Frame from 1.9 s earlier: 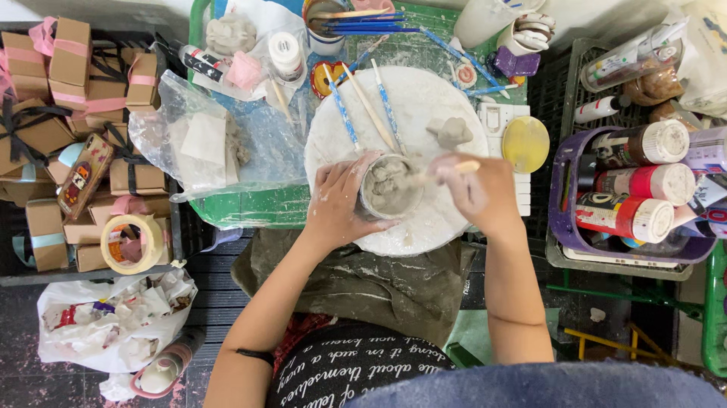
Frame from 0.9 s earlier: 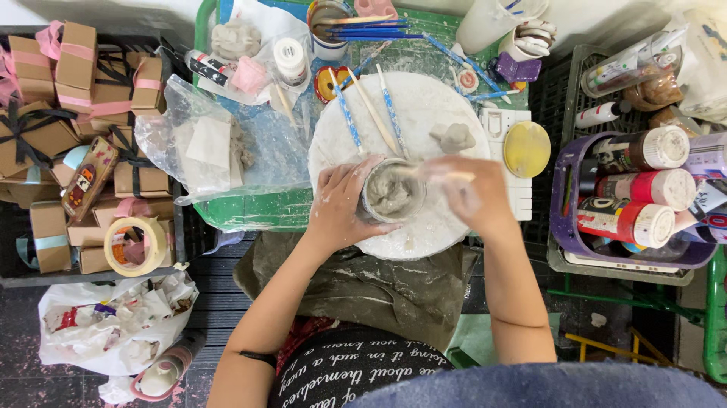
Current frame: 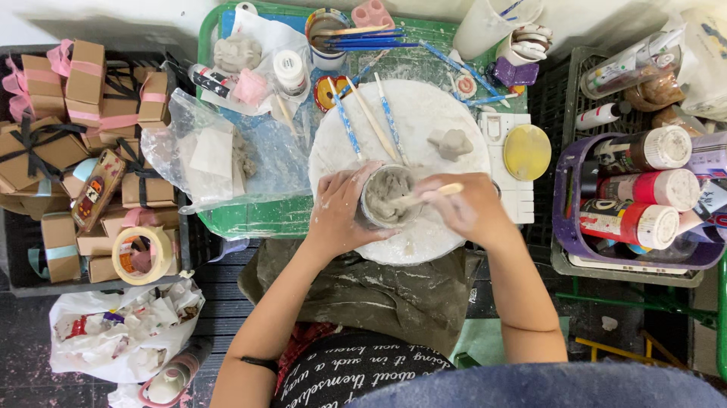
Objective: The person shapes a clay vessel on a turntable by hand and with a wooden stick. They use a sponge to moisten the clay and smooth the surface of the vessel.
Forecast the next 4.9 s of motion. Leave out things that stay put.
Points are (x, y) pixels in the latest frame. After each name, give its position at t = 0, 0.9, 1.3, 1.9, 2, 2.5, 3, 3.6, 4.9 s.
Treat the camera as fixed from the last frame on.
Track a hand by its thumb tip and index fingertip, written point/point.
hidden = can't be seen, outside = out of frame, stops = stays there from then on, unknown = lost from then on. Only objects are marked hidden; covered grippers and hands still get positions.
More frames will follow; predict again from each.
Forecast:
flat wooden stirring stick: (426, 195) (434, 177) (423, 208) (428, 202) (446, 202) (429, 206) (426, 213) (422, 204) (424, 192)
right hand: (428, 194)/(422, 193) (439, 170)/(425, 172) (418, 209)/(415, 209) (430, 198)/(418, 201) (450, 194)/(440, 201) (431, 201)/(423, 201) (428, 212)/(420, 210) (415, 209)/(413, 202) (414, 192)/(399, 188)

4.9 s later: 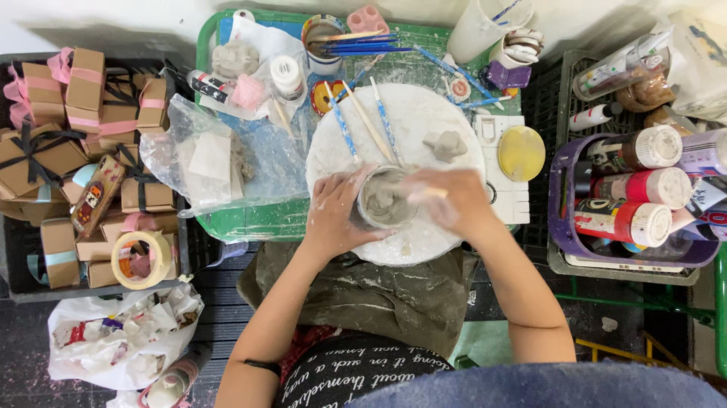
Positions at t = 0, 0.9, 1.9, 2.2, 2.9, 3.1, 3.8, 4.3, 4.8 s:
small cup of wet gray clay: (386, 198) (387, 198) (385, 200) (386, 199) (390, 210) (403, 215) (394, 203) stops
flat wooden stirring stick: (420, 193) (418, 206) (434, 196) (430, 183) (432, 207) (439, 221) (440, 215) (447, 225) (426, 226)
left hand: (391, 236)/(369, 164) (392, 235)/(370, 165) (391, 237)/(369, 167) (390, 236)/(368, 168) (390, 241)/(375, 179) (395, 240)/(394, 193) (394, 237)/(379, 171) (390, 234)/(383, 169) (382, 239)/(382, 177)
right hand: (410, 193)/(396, 189) (414, 207)/(411, 205) (431, 194)/(426, 204) (436, 176)/(426, 186) (428, 214)/(428, 199) (435, 213)/(435, 219) (437, 218)/(446, 210) (461, 224)/(457, 223) (429, 227)/(425, 225)

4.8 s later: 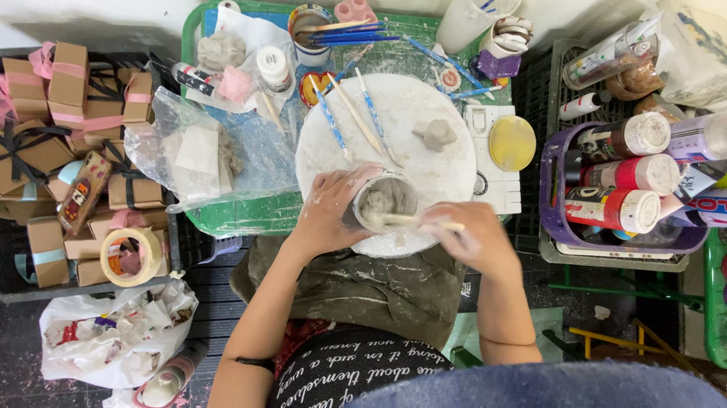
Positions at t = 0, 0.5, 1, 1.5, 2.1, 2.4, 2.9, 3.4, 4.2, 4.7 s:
small cup of wet gray clay: (383, 202) (383, 198) (382, 196) (382, 200) (403, 199) (407, 196) (389, 191) stops
flat wooden stirring stick: (420, 222) (414, 218) (414, 205) (405, 194) (450, 226) (445, 220) (442, 213) (441, 216) (485, 195) (449, 192)
left hand: (376, 236)/(374, 173) (378, 234)/(370, 166) (383, 232)/(370, 167) (376, 236)/(379, 167) (402, 233)/(394, 172) (404, 227)/(396, 172) (393, 227)/(372, 161) (386, 228)/(368, 158) stops
right hand: (423, 223)/(419, 220) (414, 228)/(415, 218) (413, 218)/(407, 207) (443, 213)/(413, 199) (456, 221)/(449, 227) (461, 213)/(446, 221) (452, 224)/(459, 215) (463, 231)/(457, 225) (530, 217)/(515, 209) (476, 201)/(468, 200)

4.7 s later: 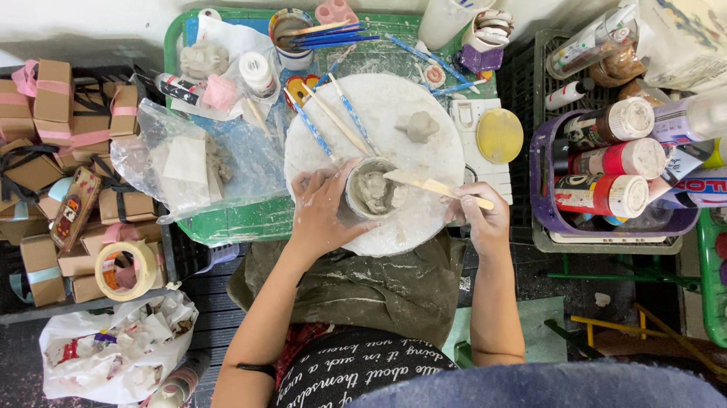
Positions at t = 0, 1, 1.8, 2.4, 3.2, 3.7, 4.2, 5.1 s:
small cup of wet gray clay: (373, 189) (381, 189) (372, 190) (240, 186) (248, 162) stops
flat wooden stirring stick: (437, 188) (413, 163) (401, 174) (262, 154) (263, 131) stops
left hand: (377, 228)/(353, 160) (397, 216)/(361, 155) (390, 215)/(351, 155) (277, 194)/(200, 166) (266, 232)/(237, 217) (297, 282)/(285, 270) (291, 291)/(283, 286) (270, 258)/(266, 250)
right hand: (465, 195)/(457, 194) (496, 182)/(491, 160) (429, 184)/(429, 172) (509, 190)/(454, 145) (410, 228)/(392, 200) (319, 294)/(301, 269) (306, 289)/(278, 264) (371, 293)/(353, 266)

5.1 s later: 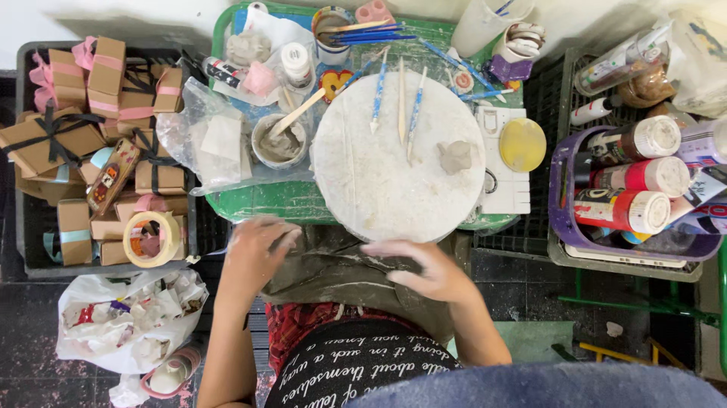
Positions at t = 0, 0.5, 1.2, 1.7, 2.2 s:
left hand: (296, 234)/(292, 226) (320, 210)/(327, 200) (340, 208)/(330, 172) (357, 221)/(350, 186) (385, 234)/(387, 208)
right hand: (390, 277)/(375, 249) (495, 215)/(492, 224) (455, 199)/(475, 177) (448, 214)/(464, 194) (449, 225)/(457, 206)

